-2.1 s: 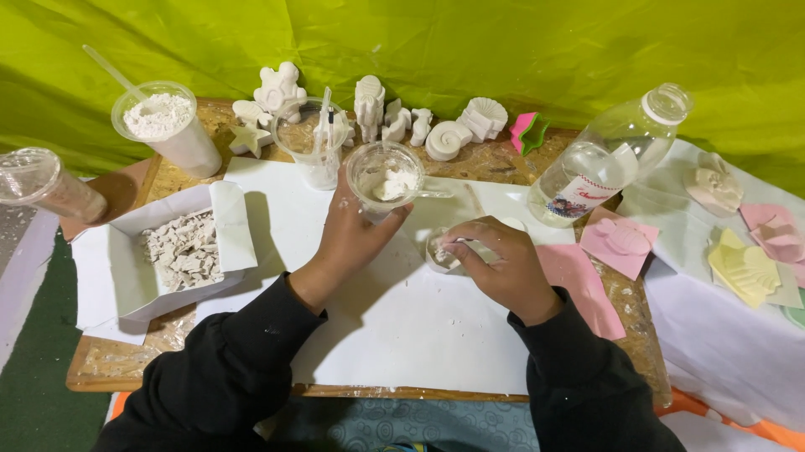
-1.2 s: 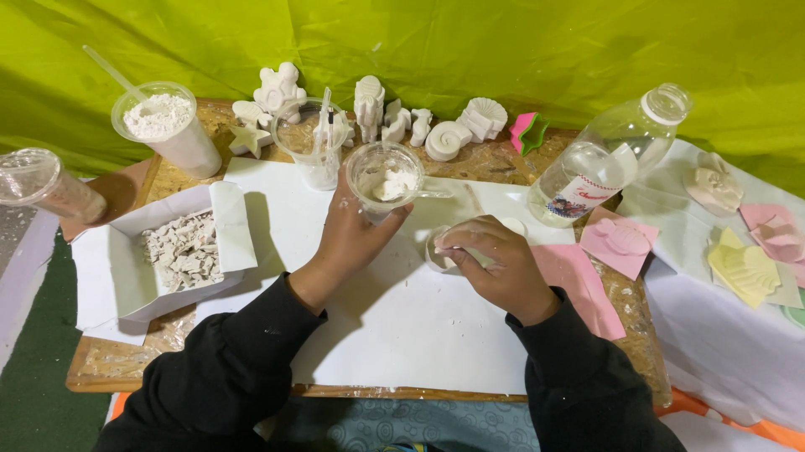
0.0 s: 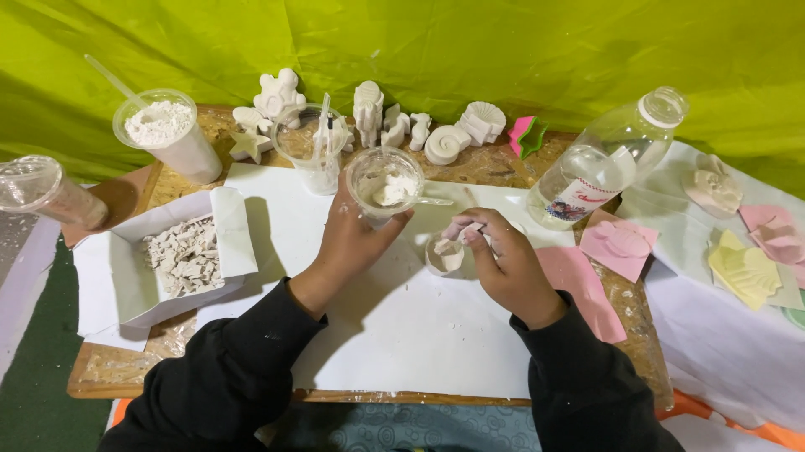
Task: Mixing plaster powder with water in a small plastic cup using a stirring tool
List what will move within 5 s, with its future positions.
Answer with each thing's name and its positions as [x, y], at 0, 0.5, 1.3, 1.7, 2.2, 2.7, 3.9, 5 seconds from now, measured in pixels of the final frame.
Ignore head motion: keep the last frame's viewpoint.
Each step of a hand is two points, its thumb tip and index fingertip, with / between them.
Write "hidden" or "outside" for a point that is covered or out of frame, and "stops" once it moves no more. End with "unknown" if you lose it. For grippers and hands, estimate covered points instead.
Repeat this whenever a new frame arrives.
clear cup partly filled with plaster powder: [384, 186] [392, 191] [411, 207] [411, 205] [414, 209] [413, 206] [389, 187] [397, 190]
clear plastic spoon: [419, 198] [432, 212] [440, 216] [441, 218] [437, 232] [442, 226] [445, 195] [428, 198]
left hand: [416, 203]/[365, 153] [425, 209]/[375, 161] [423, 227]/[390, 162] [424, 228]/[392, 162] [422, 233]/[393, 164] [421, 234]/[397, 162] [401, 221]/[361, 183] [400, 254]/[378, 256]
right hand: [470, 232]/[454, 219] [449, 248]/[463, 212] [470, 241]/[455, 234] [474, 242]/[457, 240] [482, 237]/[462, 240] [482, 224]/[465, 224] [497, 213]/[483, 204] [457, 213]/[442, 205]

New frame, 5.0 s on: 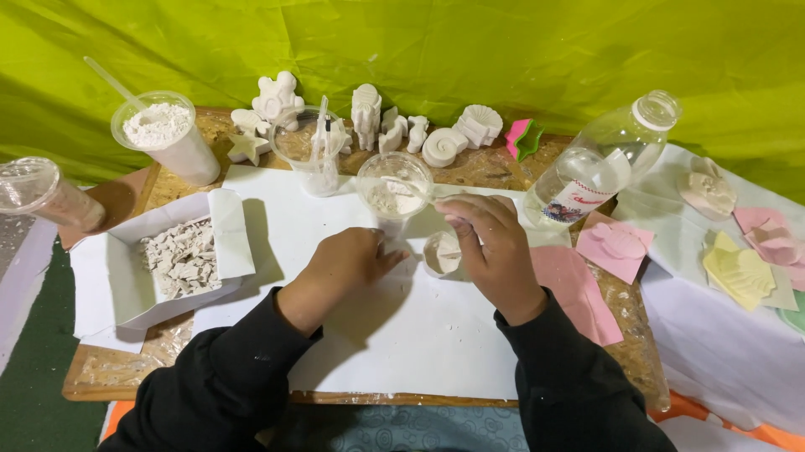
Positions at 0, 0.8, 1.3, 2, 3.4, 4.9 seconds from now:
clear plastic spoon: [425, 198] [426, 199] [443, 190] [495, 201] [475, 237] [421, 209]
left hand: [398, 255]/[376, 257] [399, 243]/[387, 245] [436, 288]/[425, 233] [442, 285]/[427, 239] [439, 283]/[427, 240] [435, 285]/[429, 245]
right hand: [454, 214]/[439, 206] [468, 196]/[449, 198] [506, 182]/[483, 182] [575, 179]/[551, 180] [527, 218]/[503, 231] [528, 219]/[497, 209]

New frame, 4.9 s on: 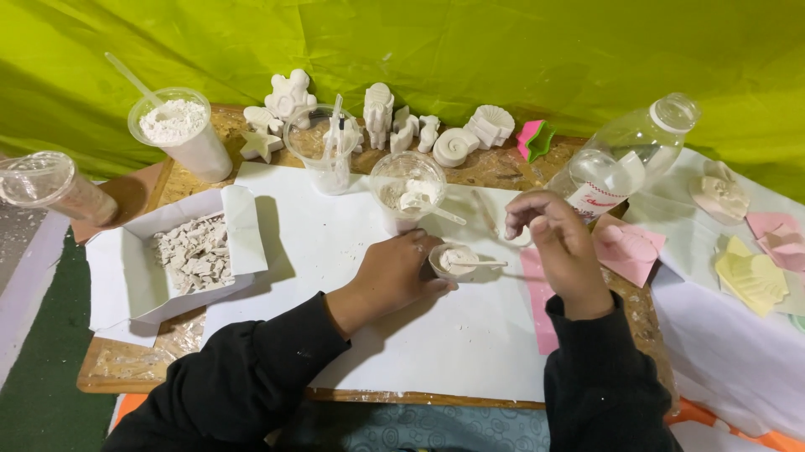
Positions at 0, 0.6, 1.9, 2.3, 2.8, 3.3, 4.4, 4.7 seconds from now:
small white stirring stick: [479, 262] [477, 253] [471, 262] [469, 257] [470, 267] [461, 268] [466, 263] [465, 276]
left hand: [446, 285]/[440, 245] [444, 286]/[438, 249] [455, 299]/[458, 267] [453, 298]/[457, 269] [453, 299]/[456, 268] [451, 302]/[455, 273] [454, 295]/[456, 265] [457, 296]/[459, 265]
right hand: [541, 220]/[510, 210] [476, 248]/[467, 256] [465, 258]/[457, 267] [465, 252]/[462, 264] [459, 265]/[459, 282] [453, 267]/[445, 277] [473, 258]/[465, 262] [461, 279]/[452, 284]

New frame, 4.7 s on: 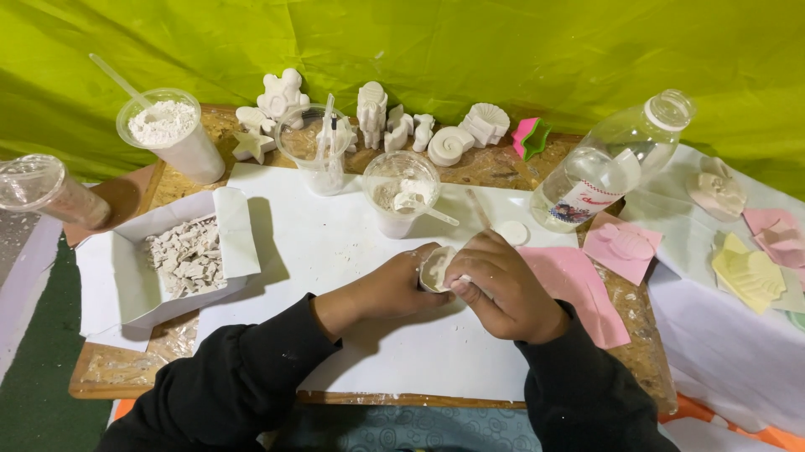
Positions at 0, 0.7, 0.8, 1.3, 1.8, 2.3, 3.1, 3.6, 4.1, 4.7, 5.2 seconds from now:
small white stirring stick: [458, 279] [457, 258] [458, 261] [454, 276] [462, 255] [455, 263] [473, 260] [466, 261] [477, 263] [466, 260] [464, 261]
left hand: [452, 297]/[454, 266] [454, 292]/[450, 264] [455, 286]/[451, 263] [458, 288]/[453, 266] [455, 297]/[452, 265] [454, 292]/[449, 259] [460, 278]/[446, 248] [460, 278]/[448, 252] [459, 277]/[448, 252] [457, 286]/[445, 254] [454, 292]/[444, 257]
right hand: [455, 281]/[446, 286] [463, 250]/[459, 256] [462, 255]/[460, 265] [454, 276]/[444, 285] [456, 246]/[464, 253] [460, 263]/[451, 261] [489, 250]/[467, 262] [483, 252]/[461, 270] [484, 259]/[471, 273] [473, 255]/[463, 264] [467, 256]/[459, 261]

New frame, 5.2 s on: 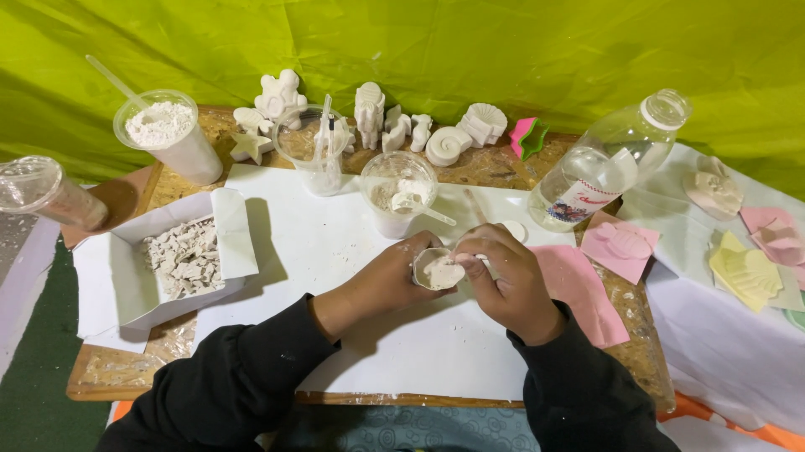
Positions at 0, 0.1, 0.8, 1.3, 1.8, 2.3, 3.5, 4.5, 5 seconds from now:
clear plastic spoon: [424, 210] [424, 210] [424, 210] [424, 210] [430, 184] [428, 181] [439, 180] [444, 172] [464, 182]
small plastic mixing cup: [436, 269] [435, 268] [434, 263] [435, 265] [434, 264] [434, 272] [426, 253] [424, 248] [420, 245]
small white stirring stick: [459, 260] [459, 263] [464, 254] [464, 240] stops
left hand: [452, 292]/[442, 256] [453, 292]/[442, 255] [454, 285]/[439, 253] [455, 291]/[447, 255] [451, 291]/[443, 257] [449, 302]/[446, 270] [448, 283]/[443, 249] [450, 279]/[441, 241] [446, 274]/[437, 233]
right hand: [464, 255]/[456, 260] [461, 255]/[449, 264] [501, 241]/[491, 207] [443, 233]/[439, 206] [440, 183]/[434, 176] [455, 176]/[437, 171] [462, 161]/[454, 161] [482, 150]/[471, 146] [508, 150]/[492, 151]

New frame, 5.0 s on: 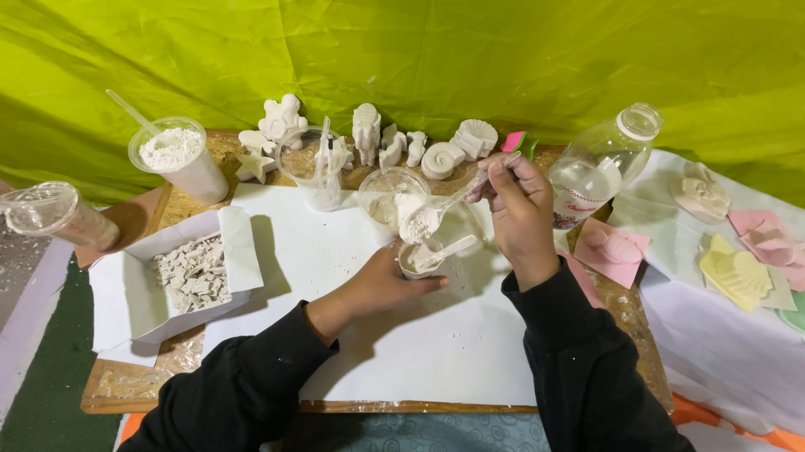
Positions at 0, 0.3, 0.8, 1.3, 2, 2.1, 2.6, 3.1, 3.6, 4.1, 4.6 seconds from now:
clear plastic spoon: [459, 196] [458, 208] [460, 210] [464, 213] [447, 183] [440, 186] [433, 192] stops
small plastic mixing cup: [420, 257] [420, 257] [421, 256] [421, 257] [423, 260] [425, 262] [425, 264] [429, 268] stops
small white stirring stick: [452, 249] [452, 249] [452, 249] [452, 249] [452, 249] [452, 249] [452, 249] [461, 251] [447, 269] stops
left hand: [446, 284]/[436, 245] [450, 283]/[438, 243] [452, 283]/[438, 243] [451, 284]/[436, 246] [450, 287]/[439, 249] [450, 292]/[440, 251] [445, 293]/[440, 253] [444, 298]/[439, 264] stops
right hand: [500, 165]/[485, 166] [489, 177]/[473, 184] [498, 178]/[482, 191] [501, 183]/[487, 198] [502, 167]/[485, 168] [474, 174]/[459, 170] [478, 260]/[467, 227] [460, 246]/[448, 246] [443, 263]/[433, 268] [440, 260]/[433, 268] [437, 259]/[431, 258]

